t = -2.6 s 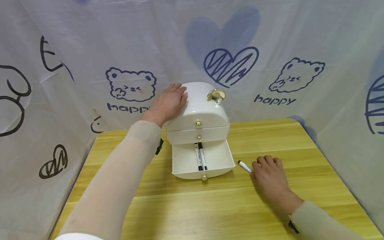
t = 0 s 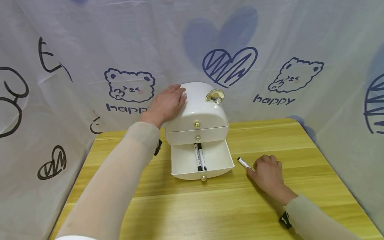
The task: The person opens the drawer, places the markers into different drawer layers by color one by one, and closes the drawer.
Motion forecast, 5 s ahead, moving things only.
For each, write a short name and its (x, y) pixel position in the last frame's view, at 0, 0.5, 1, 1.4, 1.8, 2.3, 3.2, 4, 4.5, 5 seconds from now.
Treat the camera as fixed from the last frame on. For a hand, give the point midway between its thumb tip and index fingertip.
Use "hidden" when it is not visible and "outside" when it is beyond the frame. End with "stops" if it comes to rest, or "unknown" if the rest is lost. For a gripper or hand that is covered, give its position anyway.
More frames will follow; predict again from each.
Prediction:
white marker with black cap: (248, 167) (248, 168) (249, 159) (249, 149) (239, 147) (221, 152) (210, 151) (202, 156) stops
right hand: (247, 166) (248, 171) (250, 162) (250, 153) (241, 151) (225, 155) (214, 153) (214, 150) (219, 167) (210, 175)

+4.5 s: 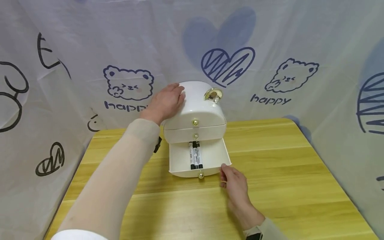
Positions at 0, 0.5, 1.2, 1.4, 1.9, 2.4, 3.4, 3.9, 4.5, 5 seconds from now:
white bottom drawer with gold knob: (200, 164) (200, 164) (200, 164) (199, 164) (199, 163) (199, 161) (199, 159) (199, 159) (198, 155) (198, 153)
right hand: (217, 165) (208, 173) (200, 171) (199, 171) (198, 170) (199, 168) (198, 166) (198, 166) (198, 160) (197, 156)

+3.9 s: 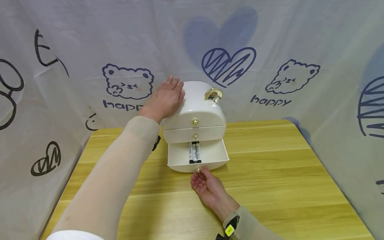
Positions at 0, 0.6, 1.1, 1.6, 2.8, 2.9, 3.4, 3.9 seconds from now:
white bottom drawer with gold knob: (198, 160) (197, 156) (197, 153) (197, 152) stops
right hand: (198, 166) (197, 160) (196, 157) (196, 155) stops

